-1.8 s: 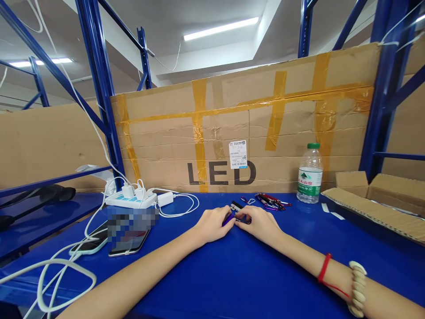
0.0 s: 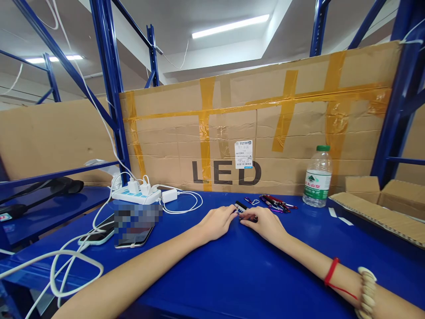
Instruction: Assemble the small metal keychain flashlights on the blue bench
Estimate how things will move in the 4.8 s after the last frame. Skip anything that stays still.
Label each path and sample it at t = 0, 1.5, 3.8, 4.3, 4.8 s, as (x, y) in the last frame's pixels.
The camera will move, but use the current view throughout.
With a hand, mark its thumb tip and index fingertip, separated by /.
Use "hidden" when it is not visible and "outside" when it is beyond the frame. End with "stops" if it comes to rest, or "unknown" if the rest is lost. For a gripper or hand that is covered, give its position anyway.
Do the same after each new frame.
small purple metal keychain flashlight: (238, 214) (234, 219) (232, 208) hidden hidden
right hand: (243, 221)/(239, 218) (242, 221)/(241, 219) (138, 204)/(133, 209) (145, 202)/(147, 207) (188, 187)/(185, 185)

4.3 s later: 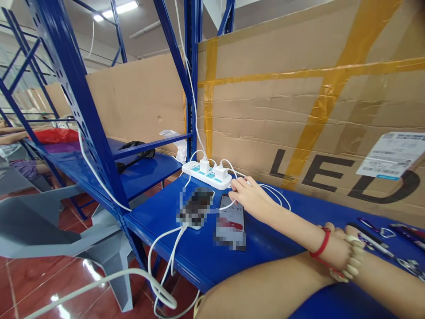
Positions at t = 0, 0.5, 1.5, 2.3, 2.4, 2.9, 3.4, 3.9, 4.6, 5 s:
small purple metal keychain flashlight: hidden hidden (405, 252) (410, 257) (412, 257) (411, 266) (401, 260) (396, 255) (396, 254) (386, 247)
right hand: (235, 194)/(235, 199) (320, 200)/(308, 193) outside/(415, 235) outside/(409, 254) outside/(409, 258) outside/(418, 274) outside/(410, 270) (419, 266)/(400, 265) (410, 258)/(399, 265) (407, 258)/(390, 254)

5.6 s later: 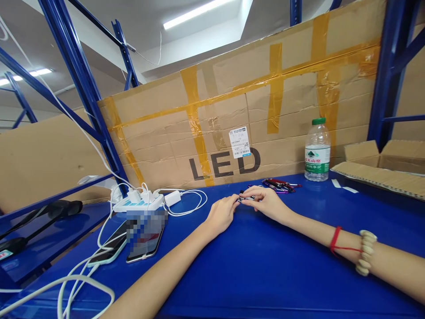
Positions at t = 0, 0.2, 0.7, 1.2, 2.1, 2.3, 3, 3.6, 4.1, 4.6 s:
right hand: (242, 201)/(240, 199) (243, 203)/(241, 202) (244, 206)/(246, 208) (242, 204)/(248, 209) (240, 200)/(245, 204) (240, 200)/(245, 204) (241, 202)/(242, 202) (242, 204)/(245, 204) (242, 205)/(247, 208) (240, 205)/(246, 209)

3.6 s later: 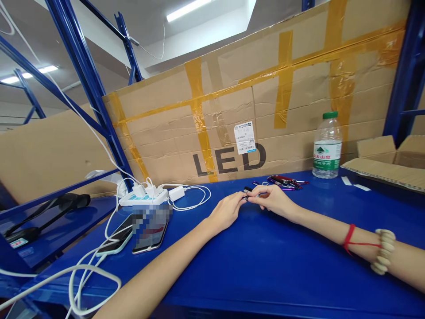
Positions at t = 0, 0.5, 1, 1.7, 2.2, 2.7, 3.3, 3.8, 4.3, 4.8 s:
right hand: (246, 200)/(249, 200) (247, 201)/(252, 204) (245, 201)/(251, 205) (244, 198)/(245, 202) (242, 197)/(244, 196) (245, 202)/(246, 202) (250, 207)/(255, 208) (245, 202)/(254, 206) (244, 198)/(253, 205) (244, 199)/(249, 201)

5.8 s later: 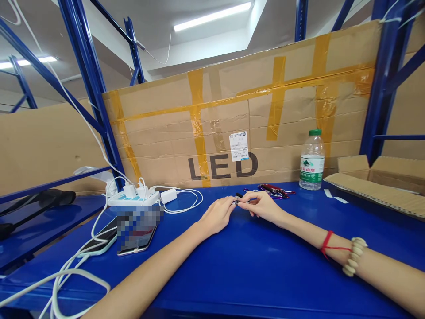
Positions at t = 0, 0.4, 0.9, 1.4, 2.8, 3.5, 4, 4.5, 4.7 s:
right hand: (238, 205)/(242, 207) (239, 209)/(245, 211) (238, 206)/(246, 211) (237, 203)/(244, 210) (236, 209)/(240, 213) stops

